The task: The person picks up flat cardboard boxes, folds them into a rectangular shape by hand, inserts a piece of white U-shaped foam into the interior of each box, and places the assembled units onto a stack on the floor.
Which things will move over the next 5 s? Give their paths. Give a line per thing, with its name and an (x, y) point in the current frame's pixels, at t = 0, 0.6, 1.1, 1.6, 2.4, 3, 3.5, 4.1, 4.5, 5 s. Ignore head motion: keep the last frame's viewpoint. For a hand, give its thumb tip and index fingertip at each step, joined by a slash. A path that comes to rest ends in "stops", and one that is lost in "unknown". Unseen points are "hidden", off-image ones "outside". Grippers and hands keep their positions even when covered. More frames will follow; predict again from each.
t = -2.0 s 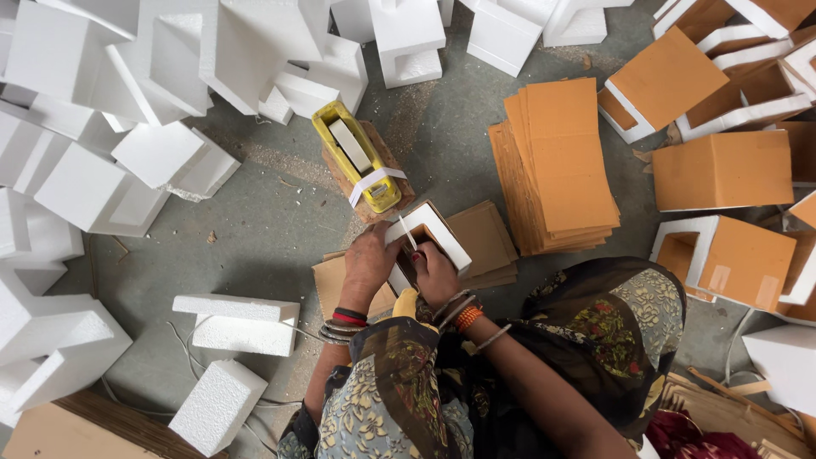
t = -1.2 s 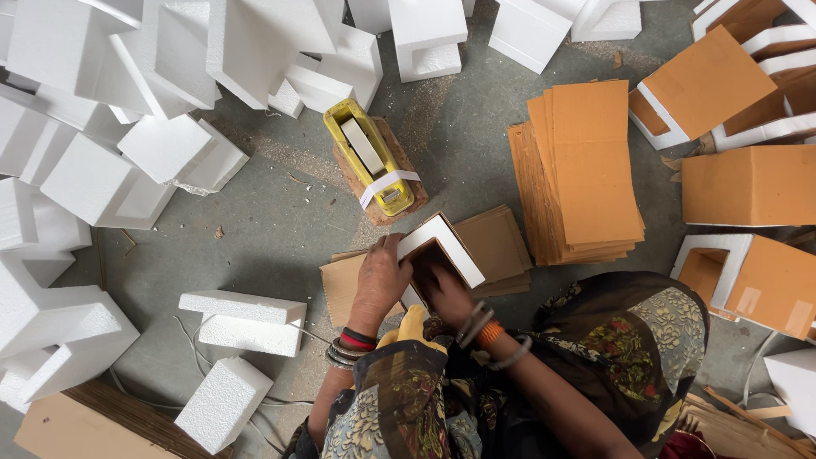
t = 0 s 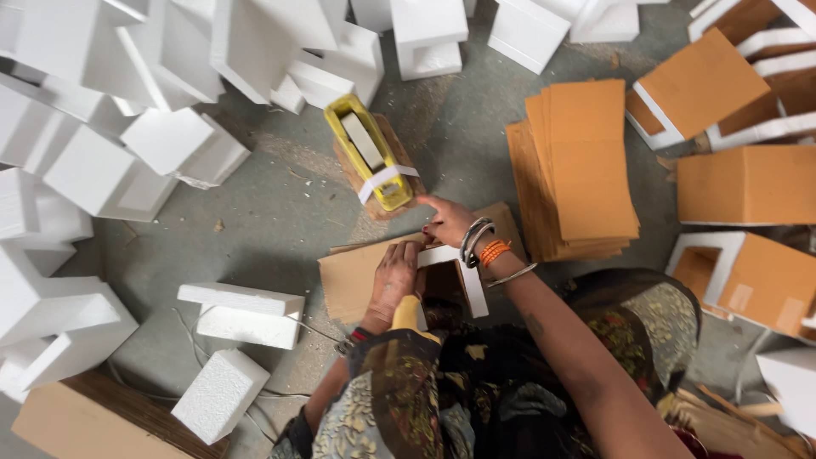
cardboard-covered U-shaped foam unit: (449, 283) (447, 293) (527, 239) outside hidden hidden hidden hidden hidden hidden
left hand: (421, 271)/(418, 246) (422, 304)/(433, 284) (378, 270)/(361, 242) (366, 244)/(348, 215) (262, 289)/(244, 260) outside (279, 313)/(277, 286) (306, 325)/(298, 313) (298, 344)/(287, 329) (264, 312)/(264, 270)
right hand: (425, 226)/(420, 191) (464, 248)/(455, 244) (584, 232)/(570, 196) outside (533, 255)/(531, 235) outside outside outside outside (550, 282)/(539, 261)

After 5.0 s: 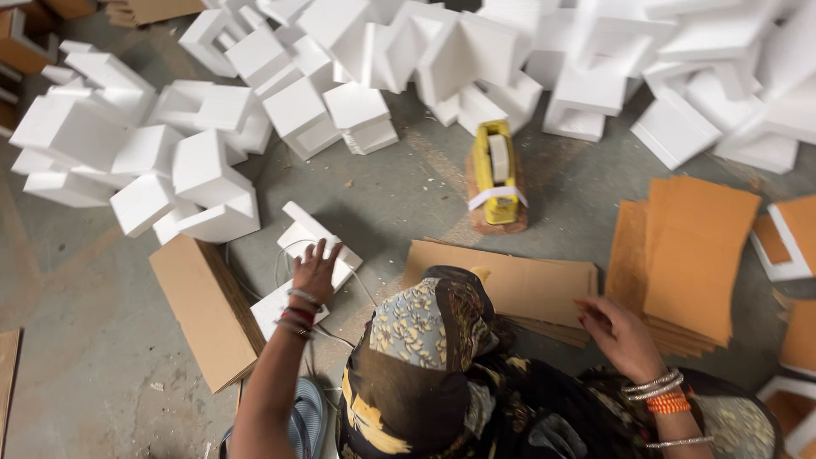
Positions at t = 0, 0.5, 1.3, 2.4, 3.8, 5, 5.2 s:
white U-shaped foam piece: (405, 45) (405, 45) (405, 45) (388, 32) (508, 230) (490, 231) (494, 230)
long brown cardboard strip: (500, 283) (500, 283) (500, 283) (500, 283) (500, 283) (500, 283) (487, 240)
left hand: (323, 278)/(336, 244) (332, 271)/(335, 252) (382, 201)/(387, 172) (390, 81)/(381, 39) (446, 295)/(462, 309) (420, 261)/(409, 240) (414, 256)/(398, 226)
right hand: (578, 320)/(572, 301) (568, 324)/(567, 312) (511, 313)/(503, 270) (505, 304)/(505, 261) (500, 303)/(530, 254) (501, 273)/(513, 231) (504, 274)/(515, 233)

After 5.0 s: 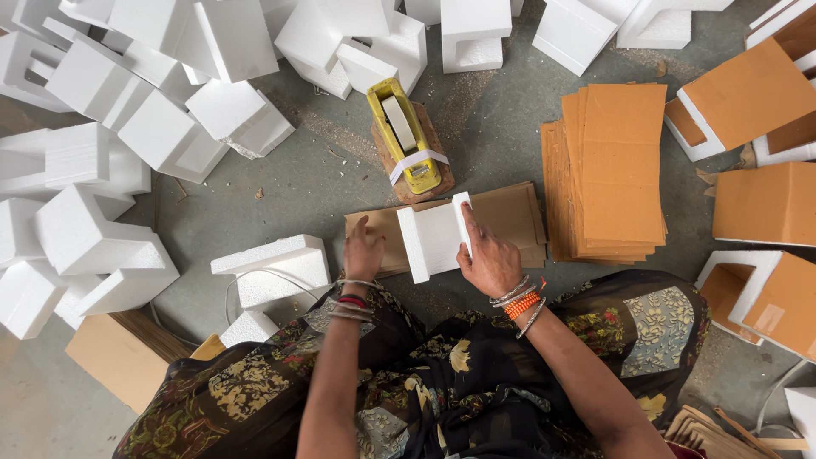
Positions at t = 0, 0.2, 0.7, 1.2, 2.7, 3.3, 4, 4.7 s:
white U-shaped foam piece: (436, 237) (438, 237) (441, 237) (432, 235) (445, 244) (423, 230) (425, 224) (430, 226)
long brown cardboard strip: (440, 229) (439, 228) (438, 228) (449, 224) (449, 241) (420, 242) (425, 239) (433, 240)
left hand: (380, 240)/(364, 219) (372, 236)/(348, 207) (356, 224)/(329, 204) (390, 236)/(383, 228) (421, 234)/(401, 207) (421, 218)/(419, 185) (419, 211)/(406, 188) (417, 214)/(402, 185)
right hand: (465, 248)/(470, 201) (468, 249)/(472, 204) (469, 248)/(476, 203) (461, 241)/(462, 198) (469, 268)/(481, 211) (442, 269)/(451, 244) (436, 265)/(447, 243) (609, 136)/(628, 80)

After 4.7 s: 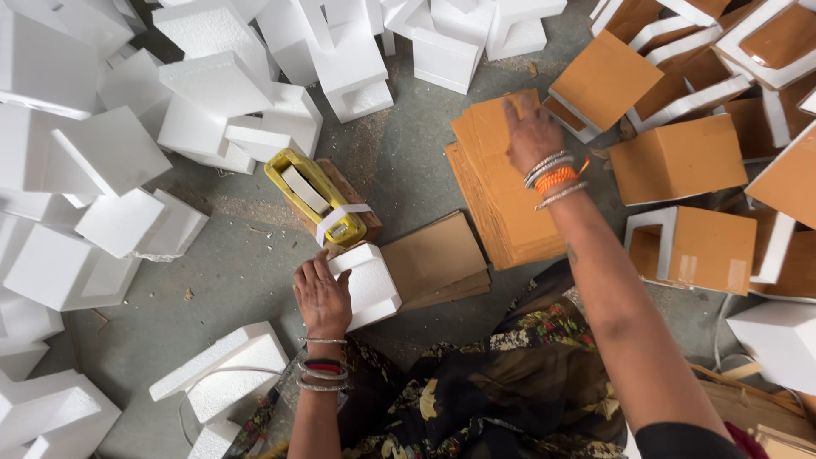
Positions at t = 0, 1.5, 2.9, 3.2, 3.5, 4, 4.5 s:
orange creased cardboard sheet: (520, 166) (382, 348) (353, 306) (352, 303) (354, 300) stops
left hand: (348, 274)/(324, 251) (342, 280)/(332, 262) (357, 286)/(342, 262) (356, 279)/(339, 258) (358, 278)/(336, 259) stops
right hand: (504, 151)/(502, 100) (378, 284)/(364, 278) (372, 318)/(375, 315) (365, 316)/(382, 316) (389, 282)/(393, 276) (381, 271)/(382, 247) (371, 269)/(380, 242)

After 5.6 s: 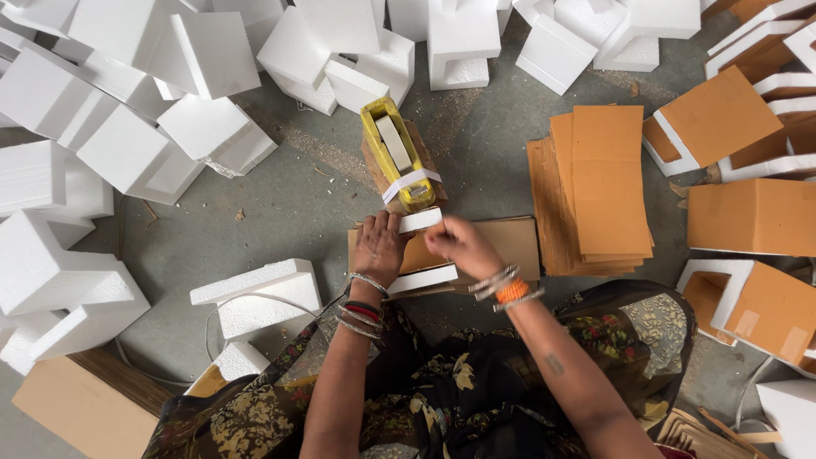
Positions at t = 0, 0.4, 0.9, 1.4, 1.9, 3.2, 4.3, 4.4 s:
white U-shaped foam piece: (416, 250) (418, 252) (417, 252) (420, 265) (424, 265) (439, 253) (436, 243) (441, 246)
long brown cardboard strip: (421, 288) (424, 301) (424, 302) (425, 307) (428, 313) (447, 315) (462, 316) (465, 316)
orange creased cardboard sheet: (420, 252) (421, 255) (422, 252) (425, 262) (429, 263) (440, 251) stops
left hand: (411, 238)/(399, 221) (410, 238)/(397, 220) (402, 242)/(397, 222) (400, 250)/(397, 225) (401, 252)/(401, 226) (417, 242)/(410, 217) (416, 240)/(409, 216) (413, 246)/(415, 217)
right hand: (430, 244)/(430, 242) (434, 237)/(439, 233) (444, 219)/(446, 189) (421, 212)/(428, 172) (423, 209)/(427, 178) (441, 187)/(437, 180) (426, 251)/(426, 253) (430, 258)/(428, 257)

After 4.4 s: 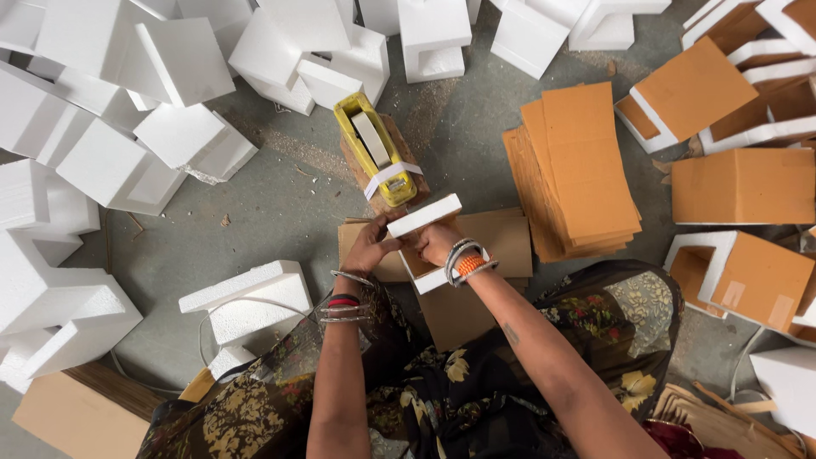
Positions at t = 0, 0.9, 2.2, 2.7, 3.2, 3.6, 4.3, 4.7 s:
white U-shaped foam piece: (430, 242) (433, 250) (431, 244) (434, 242) (440, 258) (446, 259) (450, 271) (448, 269)
long brown cardboard strip: (456, 311) (450, 315) (447, 315) (449, 313) (456, 320) (456, 321) (462, 332) (460, 330)
orange creased cardboard sheet: (427, 249) (431, 254) (430, 249) (431, 246) (437, 260) (444, 260) (450, 272) (448, 270)
left hand: (402, 244)/(402, 215) (410, 241)/(405, 219) (403, 241)/(403, 215) (415, 237)/(402, 212) (419, 246)/(408, 220) (425, 245)/(412, 229) (428, 257)/(415, 237) (433, 259)/(422, 233)
right hand: (420, 255)/(418, 254) (416, 258)/(424, 266) (416, 245)/(421, 253) (414, 246)/(428, 245) (424, 236)/(421, 188) (405, 206)/(411, 163) (415, 224)/(415, 186) (417, 220)/(414, 190)

